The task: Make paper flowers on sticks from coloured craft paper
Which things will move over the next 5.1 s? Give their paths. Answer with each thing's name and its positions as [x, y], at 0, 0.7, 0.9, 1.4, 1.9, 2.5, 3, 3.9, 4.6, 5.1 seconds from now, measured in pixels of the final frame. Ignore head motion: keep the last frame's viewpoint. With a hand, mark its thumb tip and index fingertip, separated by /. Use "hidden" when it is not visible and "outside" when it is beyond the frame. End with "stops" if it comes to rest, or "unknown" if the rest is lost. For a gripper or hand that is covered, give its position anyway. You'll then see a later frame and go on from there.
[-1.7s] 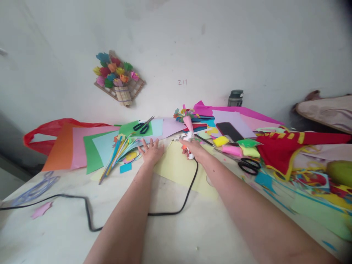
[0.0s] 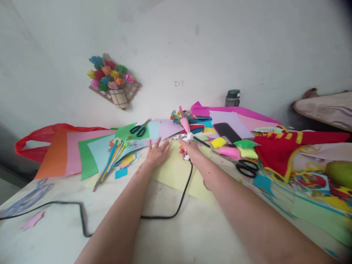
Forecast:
left hand: [168, 148]/[171, 141] [167, 146]/[170, 141] [166, 144]/[167, 138] [176, 146]/[173, 144] [165, 149]/[166, 143] [164, 151]/[165, 146] [165, 148]/[165, 147] stops

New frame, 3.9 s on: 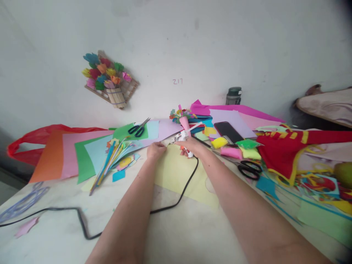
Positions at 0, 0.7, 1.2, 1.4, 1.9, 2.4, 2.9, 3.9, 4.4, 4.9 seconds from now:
left hand: [165, 149]/[165, 148] [164, 149]/[165, 148] [165, 148]/[165, 147] [165, 148]/[165, 147] [165, 148]/[169, 143] [169, 146]/[169, 142] [168, 151]/[167, 144] [169, 151]/[168, 142] stops

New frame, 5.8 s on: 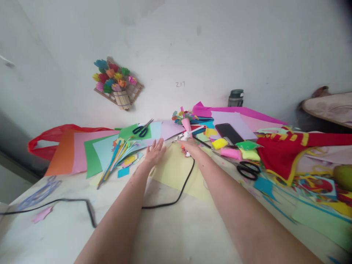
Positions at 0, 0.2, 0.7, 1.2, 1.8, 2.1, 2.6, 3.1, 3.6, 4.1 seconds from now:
white corded hot glue gun: [186, 137] [186, 138] [182, 139] [182, 139] [186, 139] [182, 143] stops
left hand: [165, 148]/[163, 140] [157, 156]/[157, 147] [156, 159]/[154, 150] [156, 159]/[153, 150] [156, 157]/[153, 149] [158, 158]/[153, 149] [160, 158]/[151, 149] [161, 153]/[152, 146] [160, 151]/[155, 145] [165, 150]/[158, 142]
right hand: [177, 141]/[181, 144] [177, 141]/[181, 145] [174, 144]/[180, 148] [175, 145]/[180, 149] [177, 141]/[181, 146] [174, 145]/[177, 151] stops

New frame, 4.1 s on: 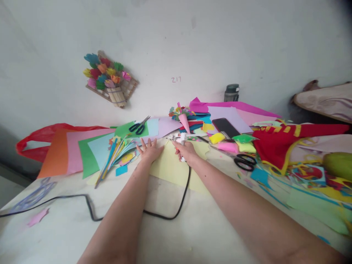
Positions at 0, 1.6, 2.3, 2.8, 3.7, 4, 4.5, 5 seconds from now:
white corded hot glue gun: [181, 139] [188, 137] [186, 136] [188, 136] stops
left hand: [163, 146]/[155, 139] [151, 138]/[154, 131] [168, 141]/[169, 134] [164, 140]/[168, 137] unknown
right hand: [173, 142]/[176, 147] [178, 137]/[179, 143] [177, 138]/[179, 143] [179, 136]/[180, 142] stops

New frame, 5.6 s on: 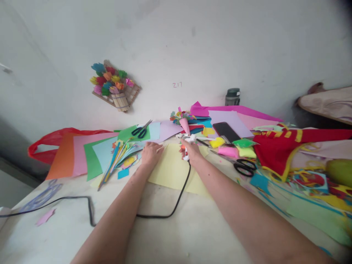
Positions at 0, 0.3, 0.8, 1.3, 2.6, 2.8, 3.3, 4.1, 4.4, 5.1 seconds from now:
white corded hot glue gun: [190, 140] [189, 140] [188, 140] [188, 140] [186, 140] [186, 141] [186, 141] [184, 141] [178, 144] [182, 150]
left hand: [162, 148]/[162, 147] [168, 150]/[167, 149] [165, 149]/[164, 148] [164, 148]/[164, 148] [163, 148]/[164, 150] [162, 149]/[158, 152] [167, 150]/[167, 147] [154, 176]/[146, 177] [156, 181]/[152, 181] [165, 166]/[160, 171]
right hand: [181, 139]/[182, 145] [180, 139]/[182, 145] [179, 140]/[181, 146] [178, 141]/[180, 147] [177, 143]/[179, 148] [177, 143]/[179, 148] [177, 143]/[179, 148] [176, 143]/[178, 149] [170, 147]/[173, 153] [172, 152]/[173, 159]

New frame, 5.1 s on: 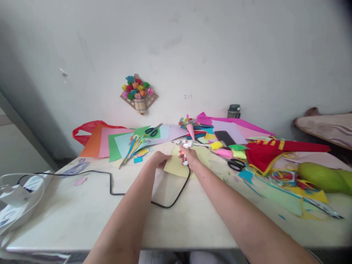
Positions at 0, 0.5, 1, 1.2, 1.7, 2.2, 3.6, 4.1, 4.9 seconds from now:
white corded hot glue gun: [188, 145] [191, 141] [188, 143] [180, 148] hidden hidden hidden hidden hidden
pale yellow paper sheet with a scalloped cut edge: [186, 161] [173, 149] [147, 129] [152, 121] [172, 125] [174, 130] [177, 142] [177, 140] [175, 136]
left hand: [172, 157]/[168, 159] [163, 149]/[161, 153] [138, 140]/[136, 136] [141, 139]/[139, 134] [160, 142]/[159, 141] [159, 143]/[157, 144] [169, 144]/[167, 146] [168, 144]/[166, 146] [163, 142]/[162, 145]
right hand: [180, 145]/[180, 151] [185, 139]/[182, 145] [184, 147]/[187, 148] [182, 153]/[183, 148] [175, 152]/[175, 149] [173, 159]/[170, 159] [169, 153]/[171, 156] stops

